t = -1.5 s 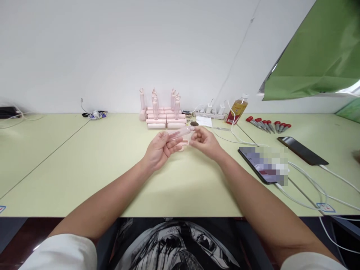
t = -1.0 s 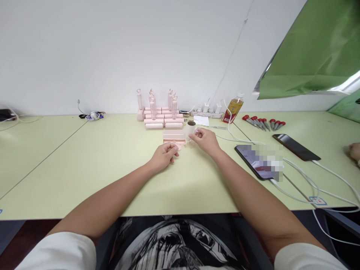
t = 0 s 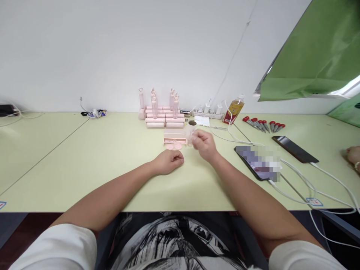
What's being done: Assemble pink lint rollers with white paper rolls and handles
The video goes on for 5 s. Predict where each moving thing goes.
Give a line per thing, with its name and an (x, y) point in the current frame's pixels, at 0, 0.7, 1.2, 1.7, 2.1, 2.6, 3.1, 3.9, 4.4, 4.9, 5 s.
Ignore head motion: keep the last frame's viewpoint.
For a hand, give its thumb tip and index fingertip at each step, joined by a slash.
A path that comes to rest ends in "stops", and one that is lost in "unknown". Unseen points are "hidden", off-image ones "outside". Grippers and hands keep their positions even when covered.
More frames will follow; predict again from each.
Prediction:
white paper roll: (192, 127) (192, 127) (192, 127) (192, 127) (192, 127) (191, 128) (206, 121) (162, 148) (172, 147) stops
round pink end cap: (178, 147) (178, 147) (178, 147) (178, 147) (178, 147) (178, 147) (178, 147) (180, 153) (181, 156) (182, 143) (182, 142)
left hand: (183, 162)/(182, 164) (178, 166)/(181, 166) (176, 166)/(180, 167) (176, 166)/(179, 167) (177, 166)/(179, 166) (181, 164)/(182, 162) (182, 164)/(181, 163) (170, 140)/(163, 130) (177, 155)/(177, 144) stops
right hand: (190, 136)/(194, 143) (170, 166)/(177, 166) (169, 166)/(177, 166) (169, 167)/(178, 166) (170, 165)/(176, 166) (200, 131)/(194, 120) (215, 123)/(215, 123) (178, 154)/(174, 143) (182, 160)/(182, 160) (182, 145)/(187, 144) (182, 143)/(188, 143)

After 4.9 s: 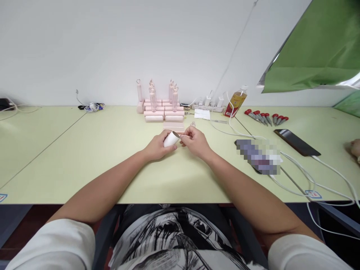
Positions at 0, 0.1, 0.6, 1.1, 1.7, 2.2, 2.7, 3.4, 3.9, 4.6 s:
white paper roll: (171, 140) (172, 140) (173, 141) (172, 140) (169, 141) (169, 141) (170, 142) (159, 138) (161, 136) (166, 132)
round pink end cap: (181, 137) (181, 135) (178, 136) (177, 134) (171, 128) (171, 128) (172, 131) (155, 126) (153, 126) (154, 131)
round pink end cap: hidden hidden hidden hidden hidden hidden hidden hidden (170, 148) (178, 143)
left hand: (177, 147)/(175, 135) (177, 148)/(176, 135) (179, 150)/(178, 136) (179, 147)/(177, 134) (175, 142)/(171, 123) (174, 142)/(172, 125) (176, 145)/(172, 123) (163, 127)/(156, 124) (163, 125)/(157, 124) (161, 125)/(155, 127)
right hand: (181, 139)/(186, 138) (181, 137)/(187, 137) (176, 137)/(181, 139) (175, 141)/(176, 127) (173, 143)/(175, 124) (172, 146)/(174, 124) (175, 146)/(172, 130) (175, 151)/(168, 134) (173, 152)/(171, 150) (177, 147)/(178, 148)

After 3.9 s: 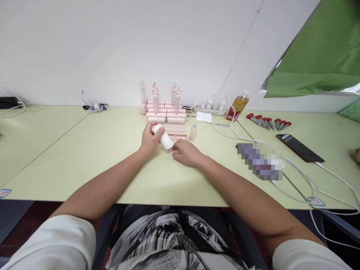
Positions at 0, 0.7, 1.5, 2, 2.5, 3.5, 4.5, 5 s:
white paper roll: (163, 137) (168, 133) (170, 141) (172, 144) (173, 144) (169, 139) (151, 126) (152, 127)
round pink end cap: (171, 150) (179, 145) (182, 133) (179, 136) (178, 136) (172, 130) (150, 115) (152, 116)
pink roller housing: (177, 137) (177, 137) (177, 137) (177, 137) (177, 137) (177, 137) (175, 137) (167, 147)
left hand: (165, 127)/(159, 126) (163, 127)/(157, 128) (174, 143)/(173, 139) (178, 148)/(178, 140) (179, 147)/(179, 140) (175, 138)/(172, 125) (157, 122)/(149, 113) (158, 122)/(151, 114)
right hand: (174, 154)/(172, 152) (178, 149)/(180, 150) (181, 137)/(181, 132) (182, 137)/(181, 135) (177, 142)/(177, 134) (201, 127)/(204, 116) (183, 148)/(183, 138) (181, 151)/(179, 150)

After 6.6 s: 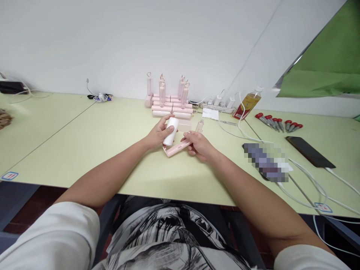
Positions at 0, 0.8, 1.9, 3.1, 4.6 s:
white paper roll: (170, 131) (173, 136) (172, 137) (176, 138) (175, 140)
round pink end cap: (174, 119) (180, 127) (179, 127) (183, 136) (183, 139)
left hand: (176, 127)/(175, 116) (180, 132)/(181, 125) (177, 126)/(179, 128) (185, 143)/(188, 136) (185, 146)/(183, 138)

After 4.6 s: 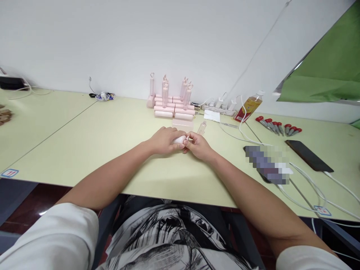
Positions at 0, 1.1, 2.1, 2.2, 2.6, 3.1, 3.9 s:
round pink end cap: (185, 140) (184, 137) (184, 137) (184, 136) (185, 132) (181, 133) (176, 134)
pink roller housing: (184, 149) (183, 144) (183, 144) (183, 144) (183, 141) (179, 141) (175, 141)
left hand: (187, 147)/(185, 138) (186, 143)/(181, 137) (186, 143)/(181, 137) (186, 143)/(181, 137) (185, 140)/(184, 132) (178, 144)/(180, 130) (176, 144)/(172, 136)
right hand: (182, 140)/(186, 142) (180, 143)/(180, 138) (180, 141)/(179, 137) (180, 141)/(179, 137) (184, 135)/(184, 132) (190, 131)/(191, 129) (196, 131)/(198, 129)

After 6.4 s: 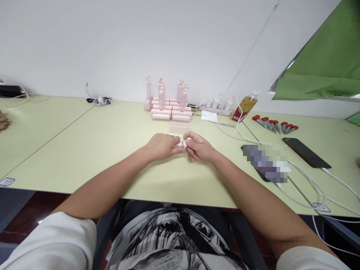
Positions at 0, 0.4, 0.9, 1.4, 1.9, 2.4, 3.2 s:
translucent pink handle: (180, 144) (179, 145) (178, 146) (182, 135) (181, 142) (180, 140) (181, 144)
pink roller housing: (178, 150) (177, 151) (177, 151) (175, 149) (174, 146) (172, 144) (171, 139)
left hand: (184, 149)/(174, 146) (183, 151)/(173, 146) (179, 149)/(173, 147) (181, 138)/(176, 130) (184, 144)/(180, 135) (173, 151)/(166, 142) (174, 132)/(173, 136)
right hand: (185, 141)/(185, 141) (183, 140)/(186, 143) (181, 142)/(184, 145) (194, 130)/(192, 131) (180, 149)/(181, 146) (181, 147)/(183, 141) (178, 147)/(177, 147)

